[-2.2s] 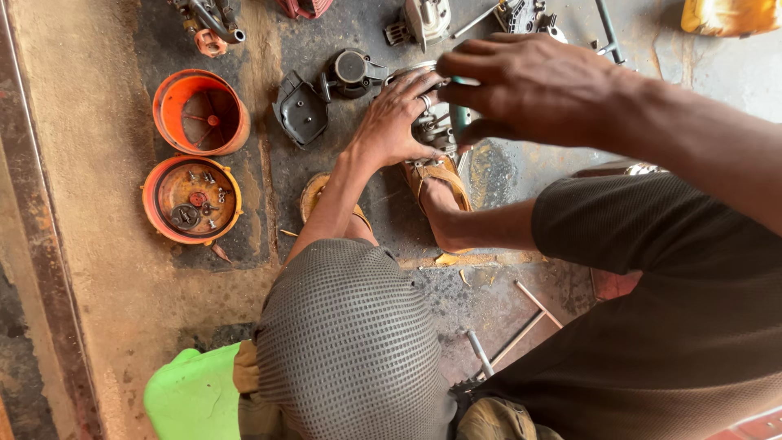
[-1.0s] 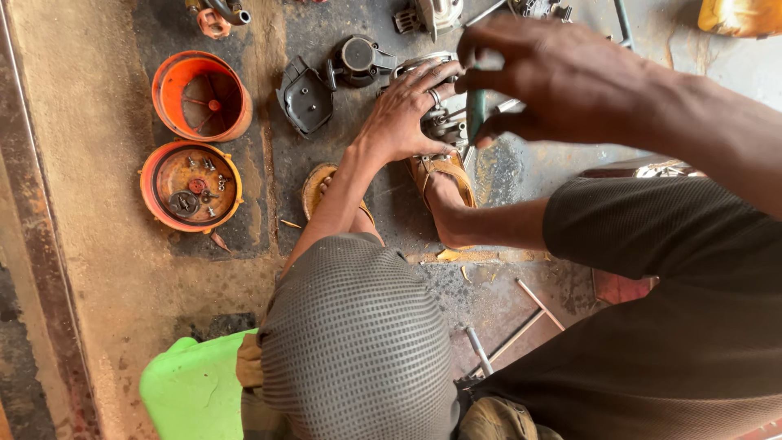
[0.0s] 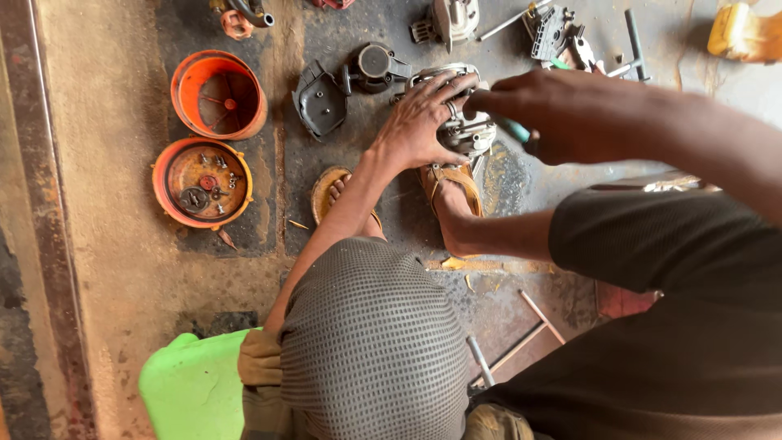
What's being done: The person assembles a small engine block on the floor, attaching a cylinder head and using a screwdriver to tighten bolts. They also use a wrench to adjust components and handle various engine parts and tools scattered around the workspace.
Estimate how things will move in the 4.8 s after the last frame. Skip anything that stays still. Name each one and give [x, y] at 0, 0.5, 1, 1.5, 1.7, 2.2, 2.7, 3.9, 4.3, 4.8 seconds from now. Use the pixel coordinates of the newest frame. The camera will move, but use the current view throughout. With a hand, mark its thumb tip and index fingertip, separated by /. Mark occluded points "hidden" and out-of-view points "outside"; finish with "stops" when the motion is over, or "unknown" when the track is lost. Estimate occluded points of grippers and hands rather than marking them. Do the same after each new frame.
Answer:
small silver engine block: [455, 115] [462, 86] [460, 90] [460, 92] [461, 93] [456, 116] [456, 139] [453, 118] [455, 118] [450, 112]
teal T-handle screwdriver: [503, 122] hidden hidden hidden hidden hidden hidden [475, 54] [480, 59] [484, 67]
left hand: [462, 166]/[453, 118] [454, 143]/[473, 72] [456, 152]/[446, 102] [450, 144]/[454, 96] [447, 140]/[453, 90] [469, 152]/[450, 87] [452, 140]/[468, 92] [483, 98]/[485, 89] [483, 96]/[483, 89] [469, 96]/[479, 90]
right hand: [520, 134]/[459, 102] [481, 119]/[462, 101] [481, 127]/[476, 114] [468, 131]/[471, 114] [465, 126]/[470, 112] [464, 126]/[470, 115] [483, 122]/[466, 117] [485, 69]/[496, 55] [485, 69]/[494, 52] [508, 69]/[525, 59]

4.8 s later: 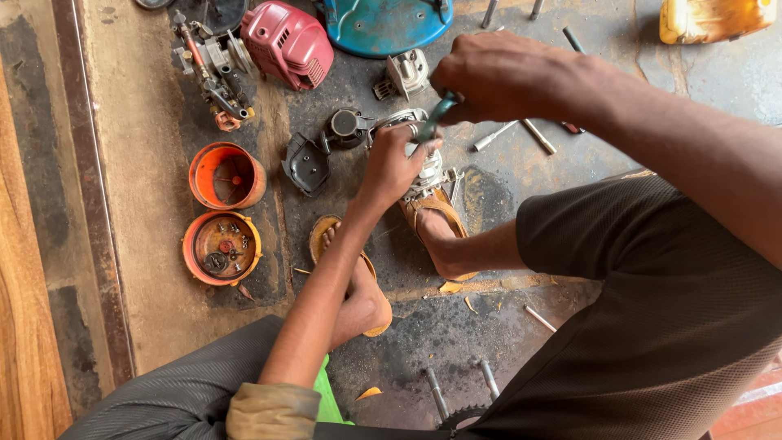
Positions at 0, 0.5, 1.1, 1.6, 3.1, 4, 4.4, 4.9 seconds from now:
teal T-handle screwdriver: [434, 120] [407, 138] [429, 149] [430, 135] [430, 145] [423, 134] [418, 124] [417, 130]
left hand: [431, 143]/[438, 137] [420, 142]/[420, 140] [430, 146]/[429, 135] stops
right hand: [448, 120]/[463, 110] [423, 113]/[435, 119] [436, 113]/[461, 128] [440, 127]/[422, 120] [439, 109]/[452, 115] [438, 125]/[435, 117] [439, 126]/[463, 127] [433, 130]/[446, 114]

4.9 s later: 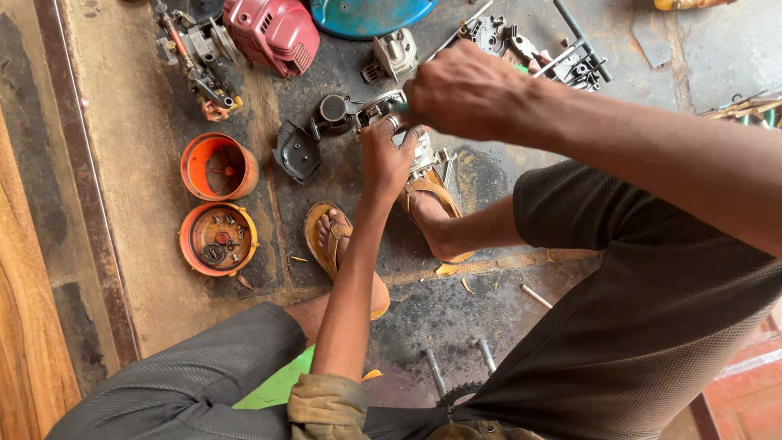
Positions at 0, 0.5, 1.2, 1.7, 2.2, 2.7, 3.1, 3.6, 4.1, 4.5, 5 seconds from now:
small silver engine block: [401, 134] [409, 144] [404, 134] [403, 133] [406, 134] [404, 133] [402, 130] [405, 135] [403, 148] [401, 155] [395, 150]
teal T-handle screwdriver: [408, 112] [413, 116] [434, 115] [422, 114] [432, 122] [433, 114] [440, 126] [431, 149] [424, 169] [418, 185] [406, 155]
left hand: [421, 128]/[419, 117] [429, 146]/[414, 126] [420, 171]/[411, 113] [420, 171]/[411, 112] [416, 176]/[416, 110] [417, 172]/[413, 110] [418, 174]/[415, 110] [420, 172]/[415, 115] [407, 190]/[404, 151] [415, 194]/[417, 137] [410, 197]/[404, 117]
right hand: [424, 111]/[436, 94] [442, 116]/[411, 115] [432, 134]/[410, 107] [420, 120]/[402, 111] [435, 142]/[452, 102] [451, 143]/[398, 109] [456, 148]/[422, 107] [424, 156]/[434, 120] [426, 172]/[425, 162] [427, 203]/[424, 214] [409, 184]/[396, 182]

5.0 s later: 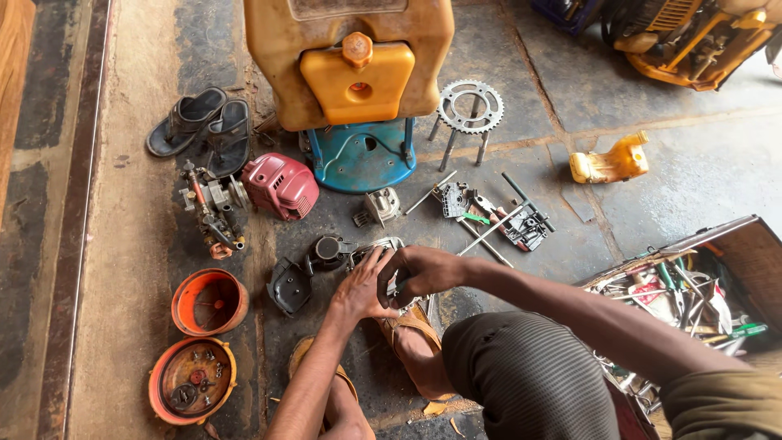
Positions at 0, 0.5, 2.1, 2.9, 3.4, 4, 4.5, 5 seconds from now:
teal T-handle screwdriver: [393, 284] hidden hidden [375, 254] [372, 258] [375, 268] [374, 278] [375, 278]
left hand: [397, 320]/[389, 248] [391, 303]/[401, 276] [395, 320]/[392, 278] [409, 309]/[393, 256] [415, 309]/[391, 274] [420, 311]/[395, 244] [422, 311]/[407, 255] [422, 311]/[401, 250]
right hand: [397, 310]/[385, 308] [418, 330]/[419, 329] unknown

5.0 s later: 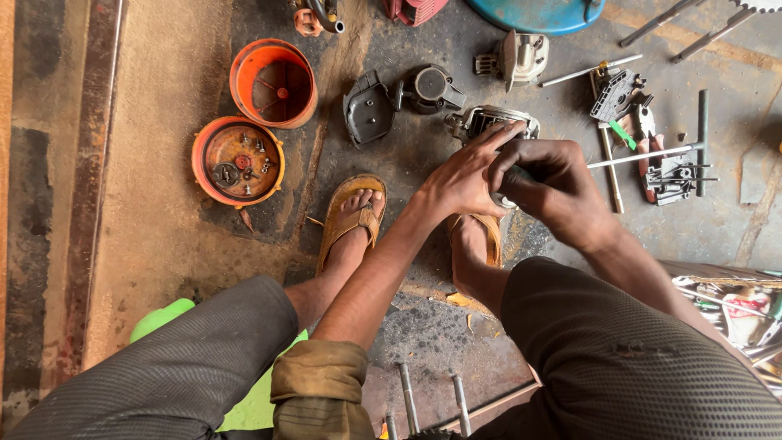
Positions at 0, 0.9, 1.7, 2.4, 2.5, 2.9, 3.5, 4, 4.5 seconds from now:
small silver engine block: [495, 153] [506, 145] [515, 141] [523, 151] [519, 147] [518, 147] [506, 150] [492, 158] [491, 178]
teal T-handle screwdriver: [513, 181] [557, 247] [567, 248] stops
silver open-end wrench: hidden hidden [513, 212] [589, 217] stops
left hand: [503, 218]/[524, 139] [515, 189]/[537, 118] [521, 178]/[544, 108] [523, 181]/[548, 115] [523, 180]/[546, 114] [521, 195]/[546, 124] [522, 216]/[538, 155] [503, 220]/[520, 171] [528, 223]/[517, 151]
right hand: [501, 187]/[493, 188] [533, 239]/[531, 222] [512, 228]/[521, 228] [585, 251]/[586, 245] [582, 269]/[583, 262] [594, 388]/[607, 363] outside outside outside

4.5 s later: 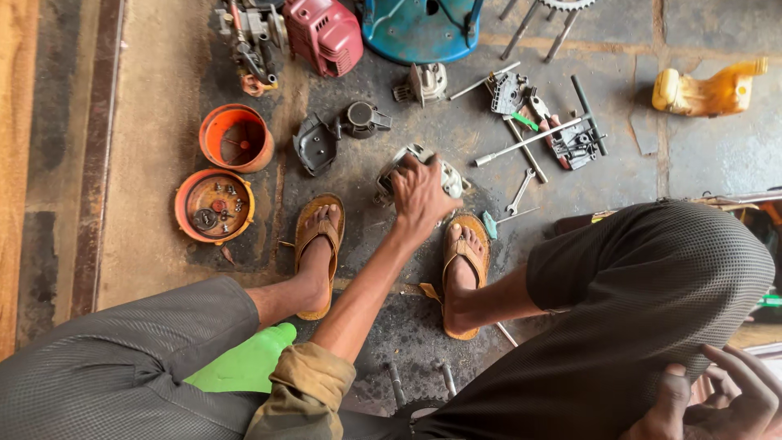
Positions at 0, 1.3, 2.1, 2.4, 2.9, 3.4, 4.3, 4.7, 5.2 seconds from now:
small silver engine block: [422, 178] [412, 154] [402, 177] [403, 183] [402, 187] [394, 190] stops
left hand: [462, 207]/[435, 151] [373, 129]/[376, 133] [379, 167]/[367, 188] [383, 172]/[370, 193] [381, 169]/[373, 195] [350, 169]/[343, 182] [359, 171]/[353, 177] stops
right hand: [677, 378]/[699, 372] [416, 200]/[449, 153] [429, 190]/[428, 177] [426, 198]/[428, 191] [425, 192]/[434, 193] [439, 176]/[448, 180] [444, 170]/[448, 170] [493, 170]/[503, 169] [555, 154]/[545, 159]

